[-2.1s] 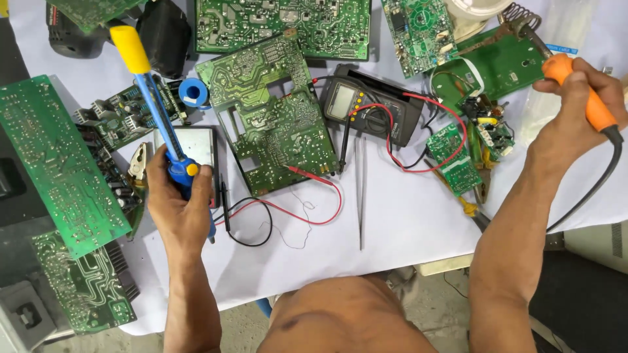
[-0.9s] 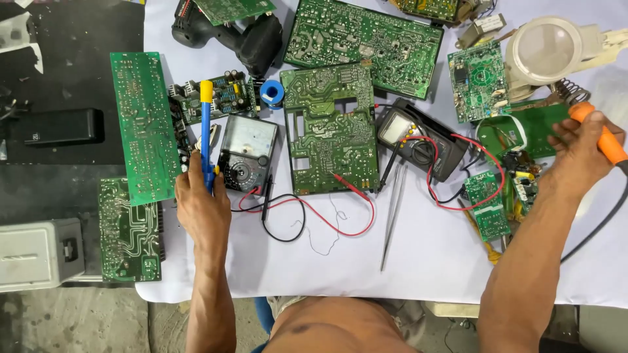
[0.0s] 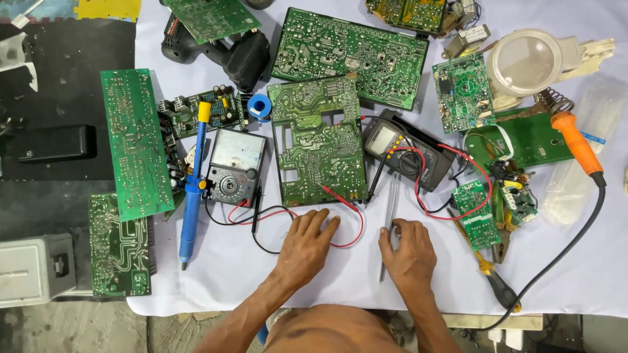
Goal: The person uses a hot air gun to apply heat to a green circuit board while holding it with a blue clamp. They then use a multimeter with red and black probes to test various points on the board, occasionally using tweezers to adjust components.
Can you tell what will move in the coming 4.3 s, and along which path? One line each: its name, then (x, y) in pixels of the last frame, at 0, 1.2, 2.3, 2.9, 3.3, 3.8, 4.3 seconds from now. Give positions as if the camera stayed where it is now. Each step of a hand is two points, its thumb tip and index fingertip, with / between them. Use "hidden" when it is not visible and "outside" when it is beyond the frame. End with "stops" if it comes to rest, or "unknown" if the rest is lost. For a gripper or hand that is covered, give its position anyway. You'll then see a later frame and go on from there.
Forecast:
long metal tweezers: (390, 224) (386, 230) (380, 196) (380, 193) (380, 193) (367, 188) (370, 195)
red multimeter probe: (339, 198) (339, 198) (339, 206) (336, 207) (338, 214) (340, 223) (340, 223)
left hand: (319, 232)/(333, 217) (334, 218)/(333, 207) (328, 200)/(328, 196) (329, 202)/(327, 198) (347, 234)/(359, 223) unknown
right hand: (385, 232)/(397, 223) (342, 226)/(343, 213) (351, 165)/(354, 163) (354, 164)/(356, 161) (353, 164)/(356, 159) (354, 161)/(352, 155) (357, 164)/(348, 156)

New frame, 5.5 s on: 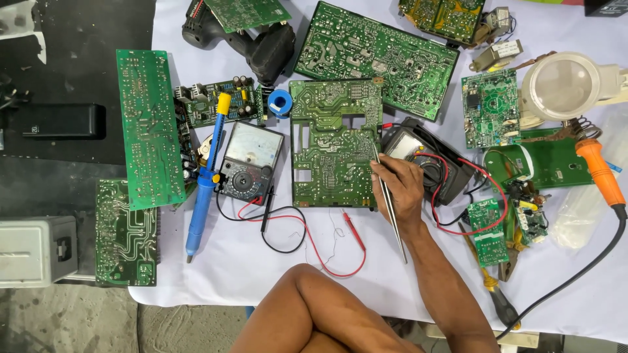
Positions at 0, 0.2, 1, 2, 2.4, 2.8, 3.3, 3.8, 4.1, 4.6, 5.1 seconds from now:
long metal tweezers: (390, 206) (392, 205) (390, 203) (388, 212) (372, 214) (371, 209) (367, 207) (370, 208) (365, 209) (365, 207) (370, 211)
red multimeter probe: (353, 230) (353, 230) (339, 230) (290, 197) (296, 183) stops
right hand: (373, 174)/(371, 166) (376, 173)/(375, 165) (368, 174)/(369, 165) (357, 188)/(356, 181) (341, 189)/(338, 181) (341, 185)/(338, 175) (338, 183)/(334, 177) (338, 184)/(334, 178) (336, 187)/(331, 181) (337, 184)/(333, 178) (341, 185)/(336, 180)

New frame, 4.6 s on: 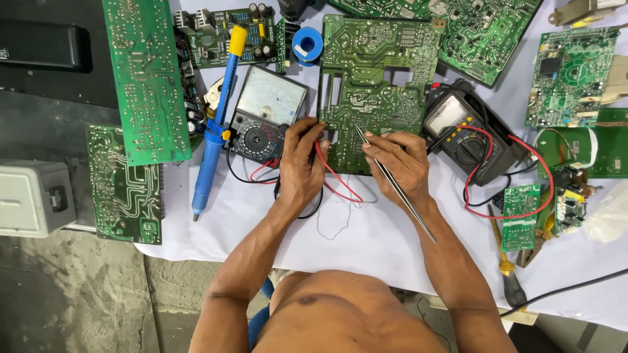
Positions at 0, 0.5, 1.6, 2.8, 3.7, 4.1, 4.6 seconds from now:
long metal tweezers: (395, 184) (401, 190) (415, 188) (403, 184) (414, 180) (404, 178) (411, 170)
red multimeter probe: (317, 143) (318, 144) (318, 158) (326, 141) (339, 141) (339, 134) (330, 127)
left hand: (323, 140)/(324, 122) (325, 139)/(325, 122) (327, 158)/(332, 134) (329, 140)/(338, 132) (344, 145)/(348, 131) (347, 138)/(350, 126) (337, 134)/(342, 122)
right hand: (366, 155)/(362, 147) (370, 156)/(366, 150) (374, 156)/(372, 152) (367, 155)/(364, 147) (379, 148)/(377, 139) (374, 143)/(374, 133) (387, 138)/(389, 127)

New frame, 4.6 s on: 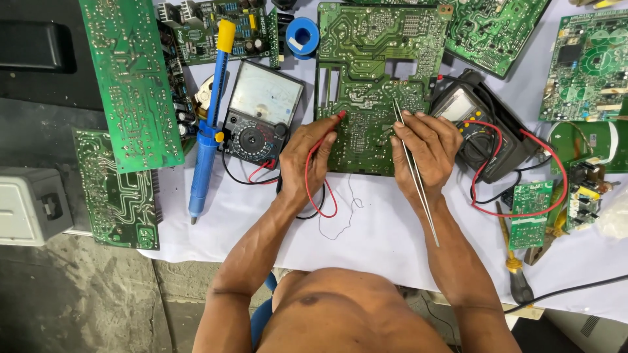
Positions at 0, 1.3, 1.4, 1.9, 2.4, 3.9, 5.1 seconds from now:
long metal tweezers: (416, 174) (422, 170) (423, 174) (424, 169) (431, 166) (435, 173) (445, 182)
red multimeter probe: (329, 128) (334, 120) (333, 117) (334, 118) (337, 121) (347, 112) (356, 123)
left hand: (337, 136)/(341, 122) (337, 126)/(340, 110) (336, 125)/(340, 109) (336, 125)/(341, 110) (338, 127)/(341, 110) (353, 120)/(356, 105) (350, 127)/(350, 117)
right hand: (391, 139)/(393, 127) (399, 130)/(400, 121) (393, 132)/(394, 124) (394, 128)/(396, 119) (396, 124)/(397, 115) (411, 132)/(413, 122) (418, 141)/(418, 133)

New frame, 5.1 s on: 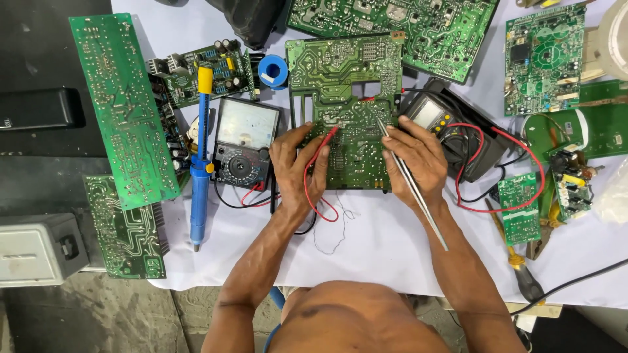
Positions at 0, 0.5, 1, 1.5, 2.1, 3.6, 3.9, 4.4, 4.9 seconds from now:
long metal tweezers: (413, 185) (410, 180) (412, 182) (406, 172) (399, 179) (403, 177) (401, 178) (387, 176) (404, 181)
olive green circuit board with cutouts: (346, 113) (342, 107) (342, 106) stops
right hand: (383, 150)/(382, 143) (379, 144)/(377, 135) (379, 145)/(379, 135) (377, 140)/(380, 129) (376, 140)/(373, 135) (382, 134)/(381, 128) (376, 138)/(376, 131) (364, 143)/(364, 132) (376, 142)/(380, 133)

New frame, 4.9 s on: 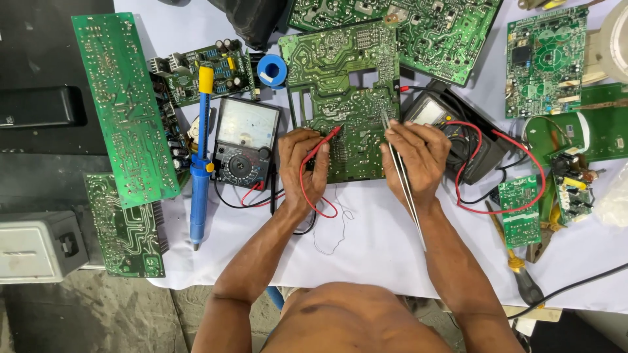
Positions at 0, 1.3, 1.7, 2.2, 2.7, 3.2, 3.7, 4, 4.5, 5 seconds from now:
right hand: (377, 144)/(381, 134) (382, 146)/(384, 139) (386, 140)/(388, 133) (389, 137)/(391, 129) (383, 136)/(385, 127) (382, 143)/(383, 135) (382, 134)/(384, 121) (386, 133)/(387, 126) (391, 135)/(393, 129) (383, 134)/(385, 127)

